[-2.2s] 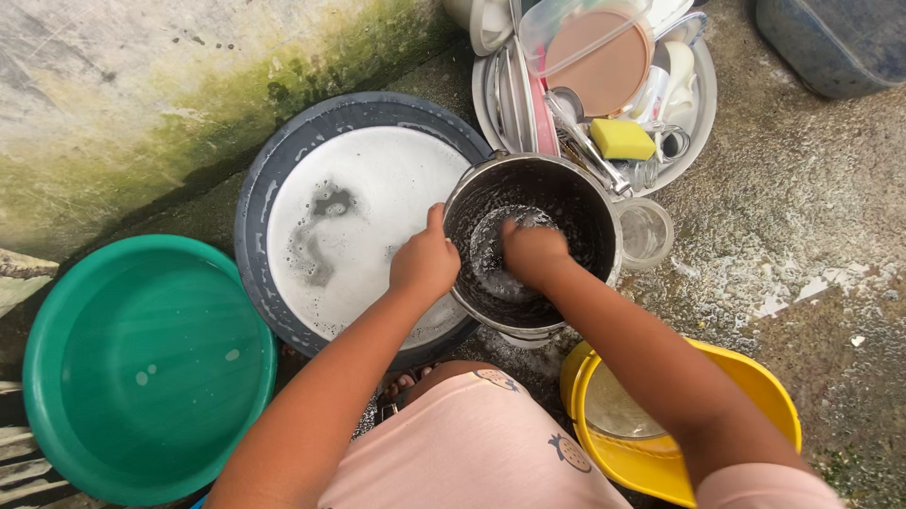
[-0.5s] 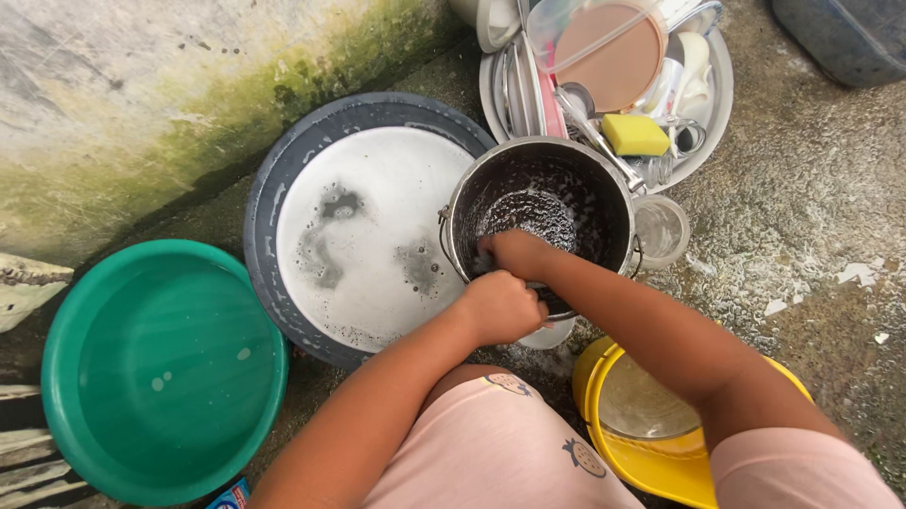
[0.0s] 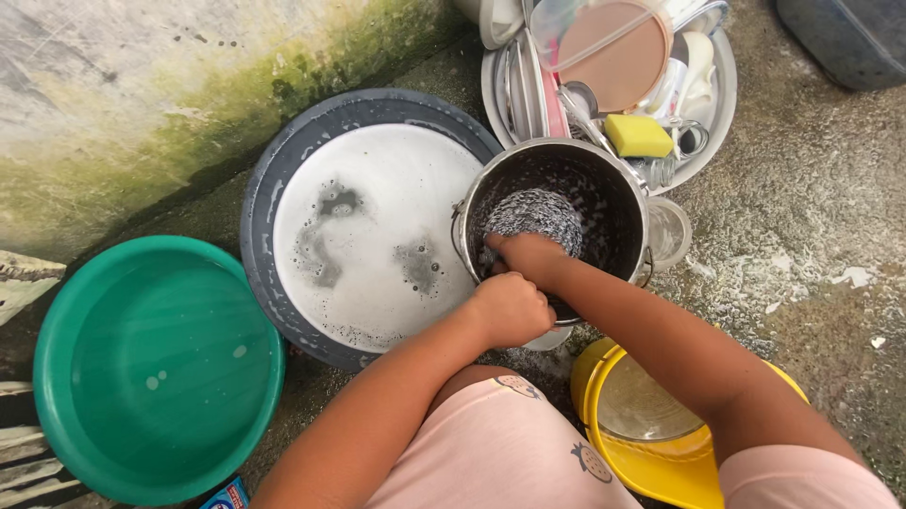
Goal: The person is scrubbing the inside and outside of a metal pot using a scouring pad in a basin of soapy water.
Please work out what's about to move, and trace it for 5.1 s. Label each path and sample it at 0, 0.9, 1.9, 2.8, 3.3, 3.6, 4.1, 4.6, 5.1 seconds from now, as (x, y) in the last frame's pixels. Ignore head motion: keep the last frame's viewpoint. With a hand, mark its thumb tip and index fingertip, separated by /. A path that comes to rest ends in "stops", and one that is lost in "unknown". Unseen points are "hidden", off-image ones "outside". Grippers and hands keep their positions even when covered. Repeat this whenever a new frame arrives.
gray scouring pad: (488, 256) (490, 252) (493, 255) (495, 237) (527, 184) (518, 203) (502, 205) (488, 252) (492, 253)
right hand: (500, 263)/(488, 238) (494, 256)/(483, 237) (510, 258)/(503, 239) (513, 240)/(502, 225) (519, 188)/(550, 182) (520, 185)/(536, 189) (514, 216)/(524, 198) (493, 254)/(492, 233) (504, 251)/(488, 239)

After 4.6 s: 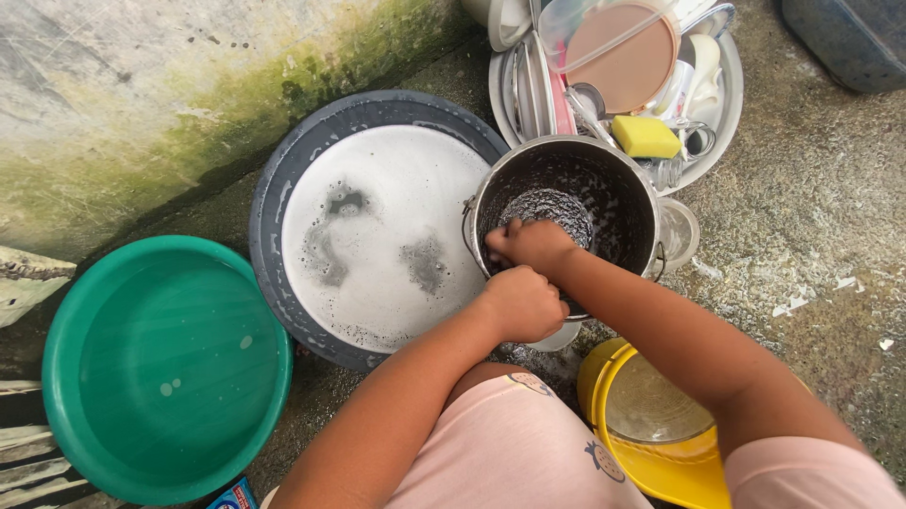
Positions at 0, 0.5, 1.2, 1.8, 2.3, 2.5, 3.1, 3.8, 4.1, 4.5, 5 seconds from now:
gray scouring pad: (498, 253) (502, 255) (497, 244) (491, 233) (494, 219) (504, 201) (496, 239) (529, 187) (499, 246) (511, 220) (526, 187)
right hand: (503, 255)/(503, 235) (514, 252)/(499, 241) (537, 221)/(532, 210) (495, 246)/(497, 219) (499, 228)/(505, 205) (502, 219)/(510, 197) (487, 237)/(490, 224) (513, 199)/(528, 185) (511, 252)/(487, 231) (543, 203)/(543, 187) (530, 192)/(547, 175)

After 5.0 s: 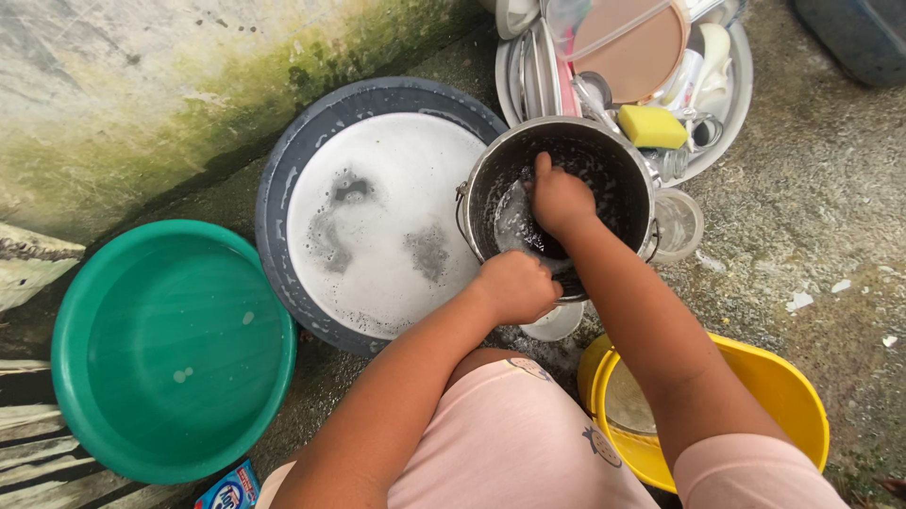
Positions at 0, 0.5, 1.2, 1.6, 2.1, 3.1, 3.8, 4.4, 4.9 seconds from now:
gray scouring pad: (528, 180) (534, 176) hidden hidden hidden hidden (494, 231) (503, 228) (509, 226)
right hand: (531, 184)/(549, 168) (528, 185)/(557, 165) (526, 220)/(514, 202) (583, 164)/(582, 166) (594, 172)/(584, 175) (592, 179)/(589, 179) (501, 238)/(491, 206) (533, 253)/(520, 238) (515, 262)/(499, 245)

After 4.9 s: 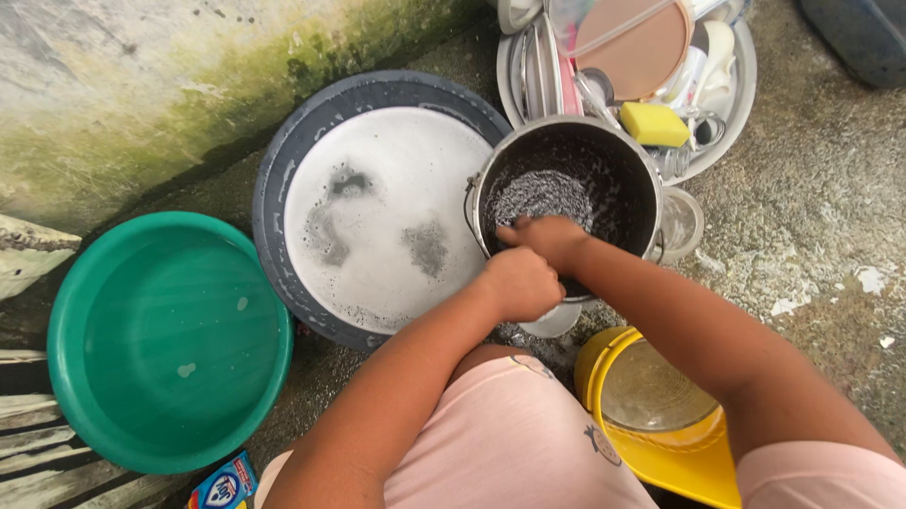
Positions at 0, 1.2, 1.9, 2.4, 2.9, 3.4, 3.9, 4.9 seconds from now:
metal pot with dark interior: (566, 208) (570, 210) (571, 210) (588, 215) (588, 213) (585, 210) (592, 209) (583, 209)
gray scouring pad: (518, 222) (519, 196) (515, 199) (554, 174) (565, 171) (577, 167) (589, 163) (507, 205)
right hand: (522, 259)/(507, 241) (521, 203)/(530, 185) (526, 206)/(522, 191) (547, 184)/(558, 171) (573, 182)/(586, 165) (556, 180)/(570, 165) (580, 171)/(604, 161) (518, 188)/(522, 182)

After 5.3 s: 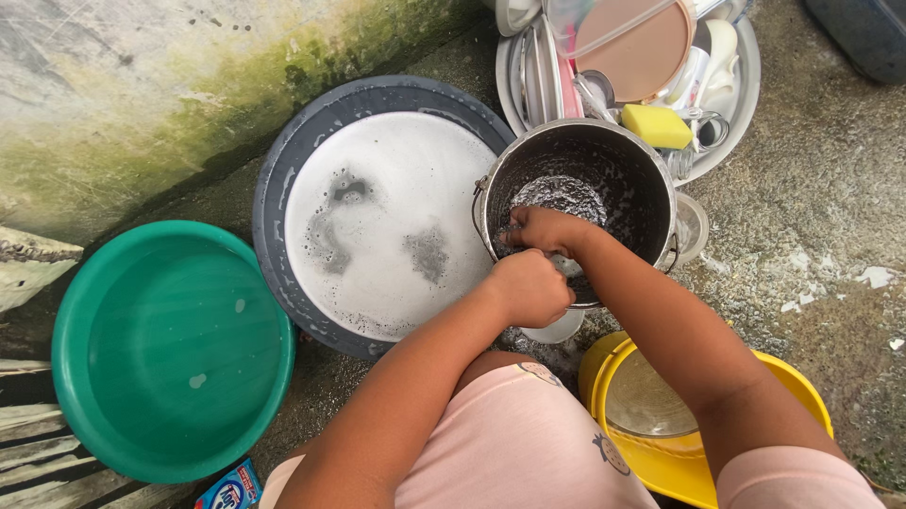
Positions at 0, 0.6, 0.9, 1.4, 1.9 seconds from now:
metal pot with dark interior: (579, 213) (576, 212) (574, 211) (547, 203) (412, 195)
gray scouring pad: (511, 230) (520, 228) (525, 227) (537, 224) (537, 224)
left hand: (556, 305)/(545, 306) (555, 304)/(543, 303) (553, 302)/(542, 301) (512, 293)/(518, 284) (413, 270)/(442, 234)
right hand: (498, 240)/(512, 235) (567, 277)/(552, 269) (533, 205)/(522, 193) (540, 257)/(541, 238) (484, 258)/(476, 239)

